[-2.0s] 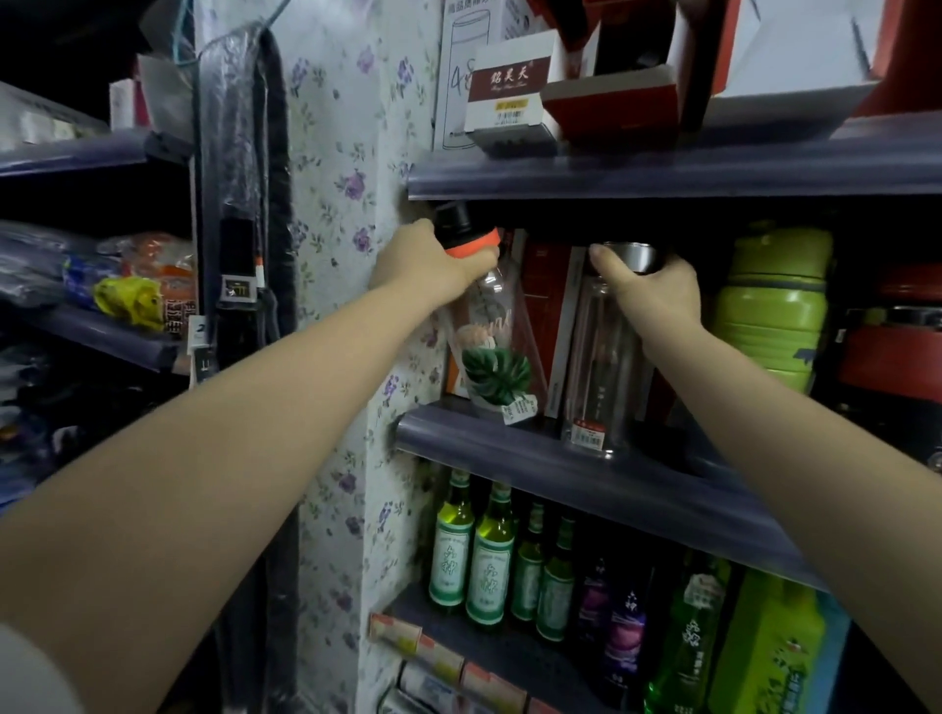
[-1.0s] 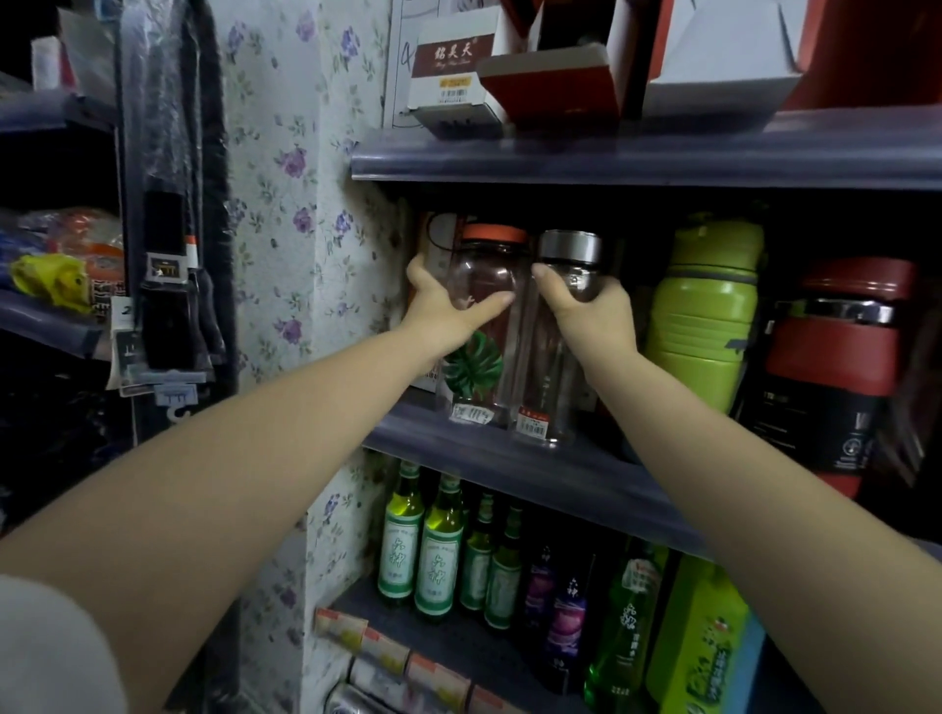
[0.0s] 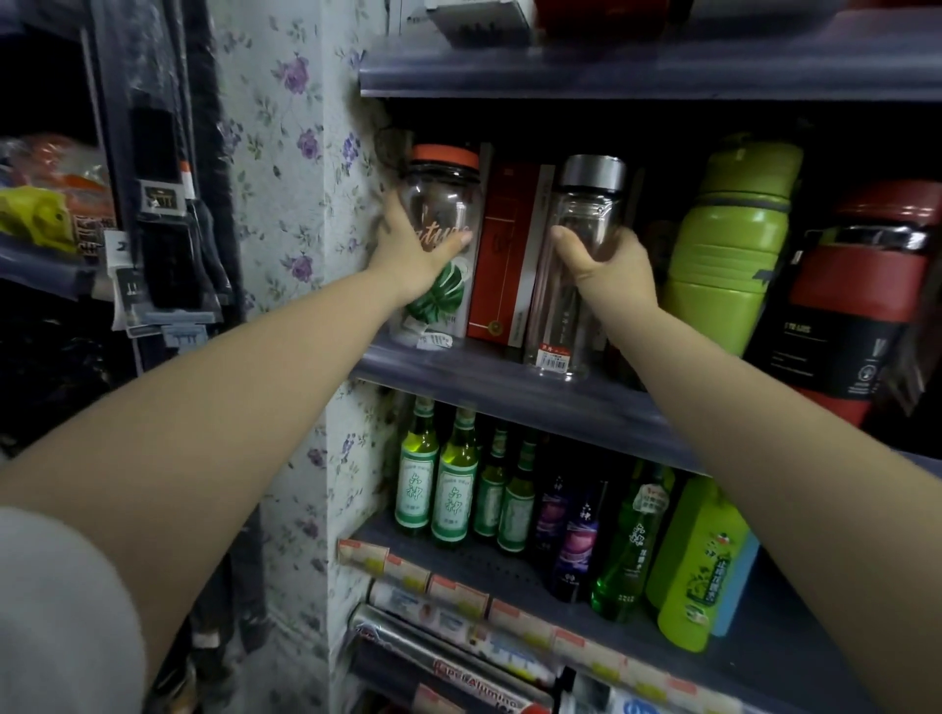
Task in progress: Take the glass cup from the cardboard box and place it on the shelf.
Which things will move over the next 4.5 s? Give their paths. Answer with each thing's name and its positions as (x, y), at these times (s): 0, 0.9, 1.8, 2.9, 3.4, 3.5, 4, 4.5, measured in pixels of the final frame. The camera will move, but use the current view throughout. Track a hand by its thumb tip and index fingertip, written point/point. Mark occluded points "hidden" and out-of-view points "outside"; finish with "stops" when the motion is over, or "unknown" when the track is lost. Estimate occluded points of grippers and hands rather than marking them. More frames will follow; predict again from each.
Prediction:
clear glass bottle with silver lid: (574, 268) (573, 270) (555, 265) stops
lime green sport bottle: (721, 268) (721, 268) (721, 268) (712, 272) (691, 276) (693, 277) (693, 275) (660, 267)
left hand: (470, 232)/(389, 187) (461, 322)/(425, 272) (466, 322)/(417, 264) (776, 349)/(652, 282) (701, 352)/(658, 290) (720, 354)/(662, 290) (728, 364)/(648, 278) (684, 349)/(613, 273)
right hand: (550, 216)/(600, 225) (525, 314)/(588, 296) (519, 319)/(576, 291) (768, 372)/(868, 338) (775, 374)/(868, 347) (768, 371)/(867, 343) (765, 368)/(869, 341) (770, 367)/(858, 345)

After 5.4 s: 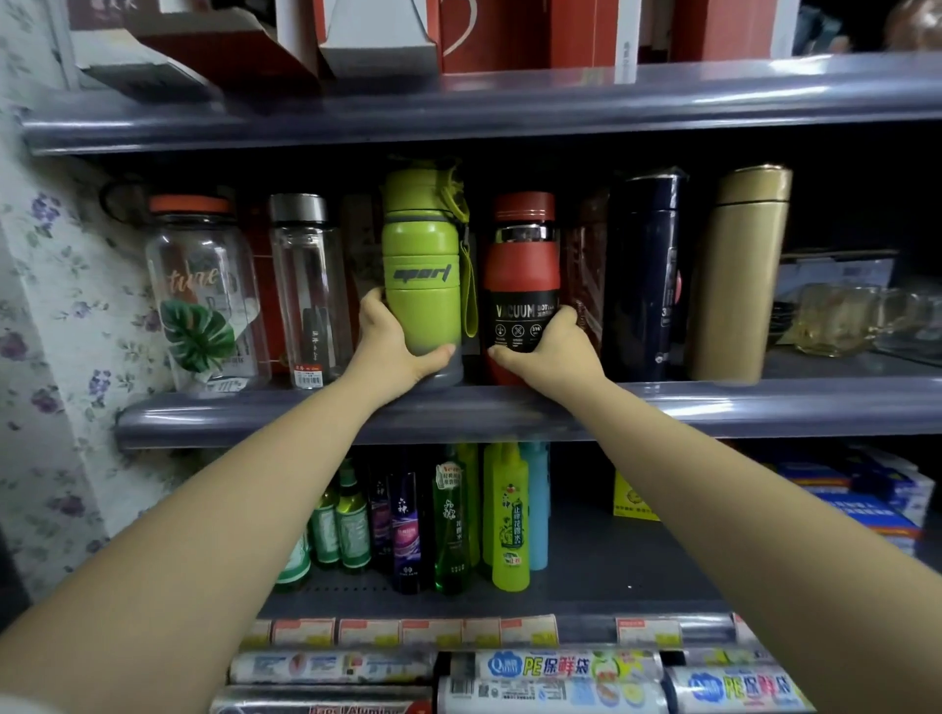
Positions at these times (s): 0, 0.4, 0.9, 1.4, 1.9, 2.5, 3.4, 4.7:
gold thermos: (739, 275) (739, 275) (733, 275) (725, 274) (718, 272) (718, 273) (718, 272) hidden
left hand: (453, 344)/(383, 289) (517, 321)/(461, 271) (697, 310)/(590, 274) (679, 318)/(596, 289) (682, 316)/(595, 287) (663, 317)/(587, 281) (660, 317)/(578, 271) unknown
right hand: (491, 347)/(547, 319) (623, 309)/(663, 264) (691, 310)/(737, 292) (688, 313)/(740, 287) (710, 299)/(720, 290) (705, 308)/(731, 284) (721, 309)/(754, 275) outside

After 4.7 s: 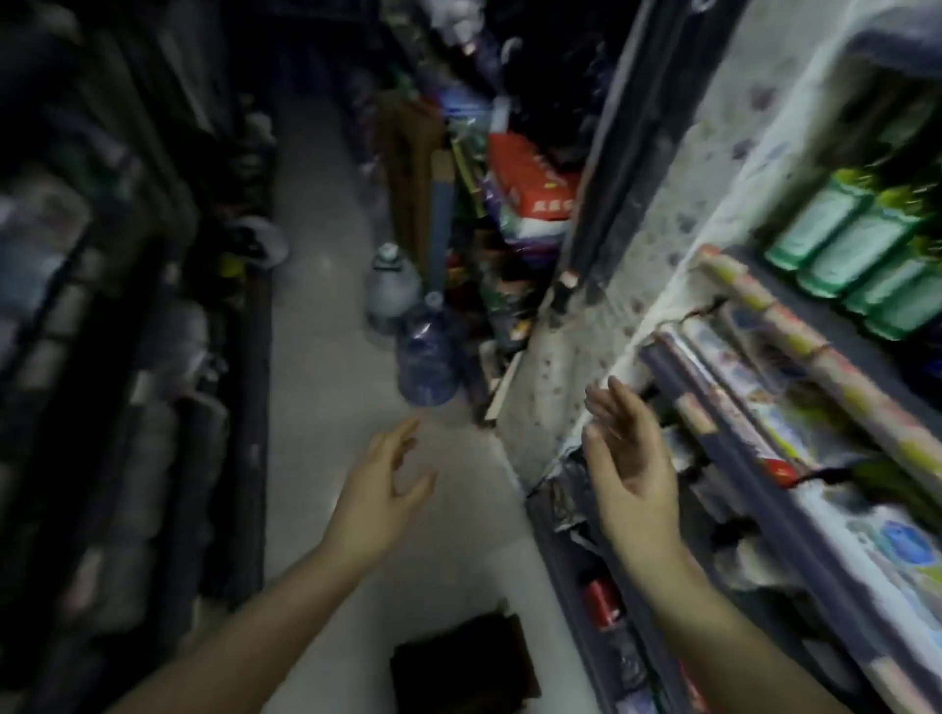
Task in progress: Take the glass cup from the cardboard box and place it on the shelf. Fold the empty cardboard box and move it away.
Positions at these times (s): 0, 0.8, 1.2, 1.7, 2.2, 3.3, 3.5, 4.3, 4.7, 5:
brown cardboard box: (464, 670) (464, 670) (464, 670) (461, 667) (458, 666) (445, 654) (444, 662) (446, 658) (447, 664) (458, 681)
left hand: (437, 473)/(419, 422) (410, 691)/(387, 660) (408, 677)/(395, 651) (411, 650)/(396, 626) (407, 643)/(391, 620) (410, 639)/(384, 615) (394, 645)/(393, 630) (404, 647)/(397, 627) (408, 656)/(399, 641) (435, 666)/(426, 630)
right hand: (585, 428)/(602, 384) (474, 657)/(470, 620) (482, 637)/(479, 609) (502, 630)/(502, 601) (500, 611)/(499, 593) (471, 631)/(484, 575) (479, 633)/(483, 596) (475, 623)/(482, 588) (473, 624)/(476, 594) (463, 636)/(454, 603)

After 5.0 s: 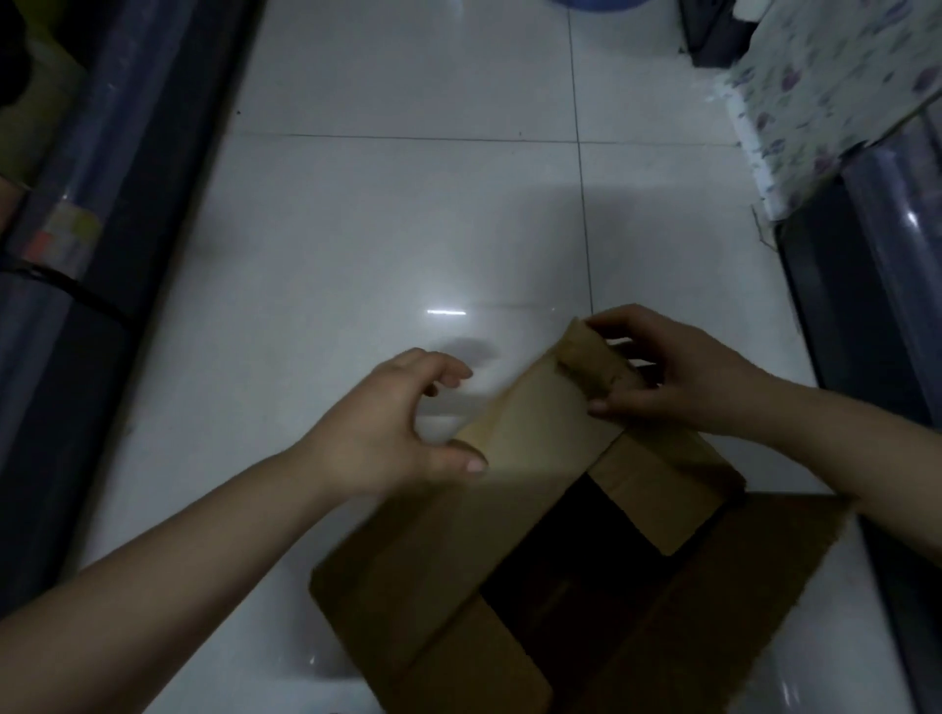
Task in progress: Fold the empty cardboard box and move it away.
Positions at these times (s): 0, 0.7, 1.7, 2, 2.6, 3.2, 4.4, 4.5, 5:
brown cardboard box: (552, 530) (613, 569) (555, 485) (539, 480) (550, 465) hidden hidden hidden hidden
left hand: (485, 466)/(477, 372) (516, 443)/(520, 407) (395, 496)/(341, 414) (441, 450)/(369, 346) (425, 419)/(385, 357) unknown
right hand: (592, 413)/(576, 326) (569, 334)/(565, 342) (655, 430)/(718, 394) (656, 420)/(679, 380) (685, 410)/(692, 409) unknown

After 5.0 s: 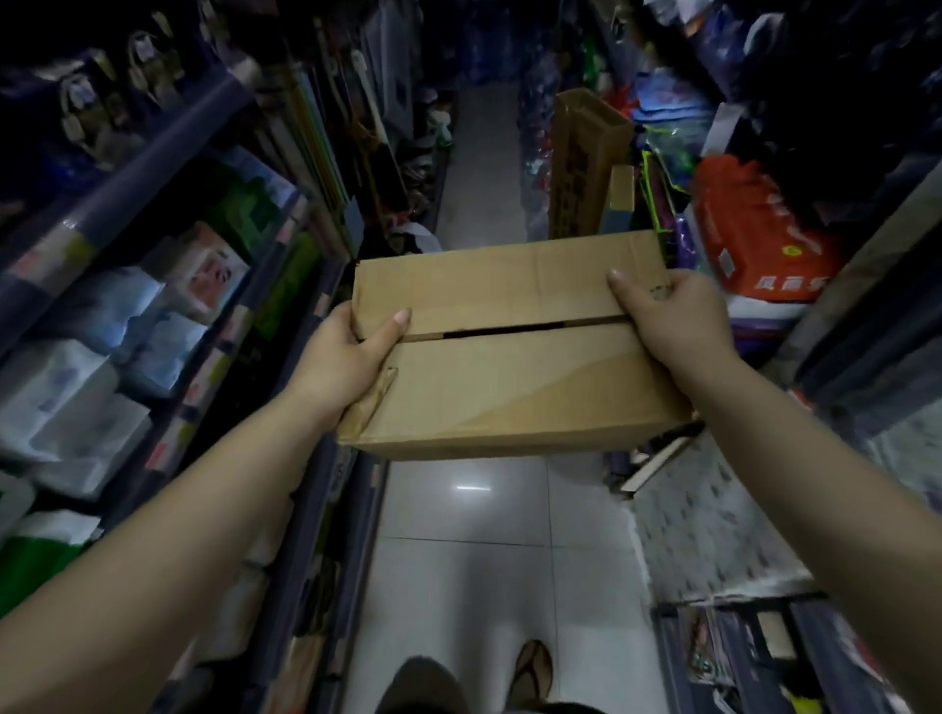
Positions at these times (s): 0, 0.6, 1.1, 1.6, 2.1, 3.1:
brown cardboard box: (515, 342) (461, 222) (452, 190) (465, 226) (466, 335) (472, 387)
left hand: (407, 306)/(386, 299) (398, 190)/(384, 198) (403, 169)/(391, 173) (426, 214)/(411, 210) (438, 323)/(429, 318) (448, 378)/(433, 375)
right hand: (614, 266)/(622, 277) (521, 169)/(534, 188) (503, 152)/(514, 165) (508, 204)/(518, 210) (494, 327)/(503, 337) (498, 379)/(512, 379)

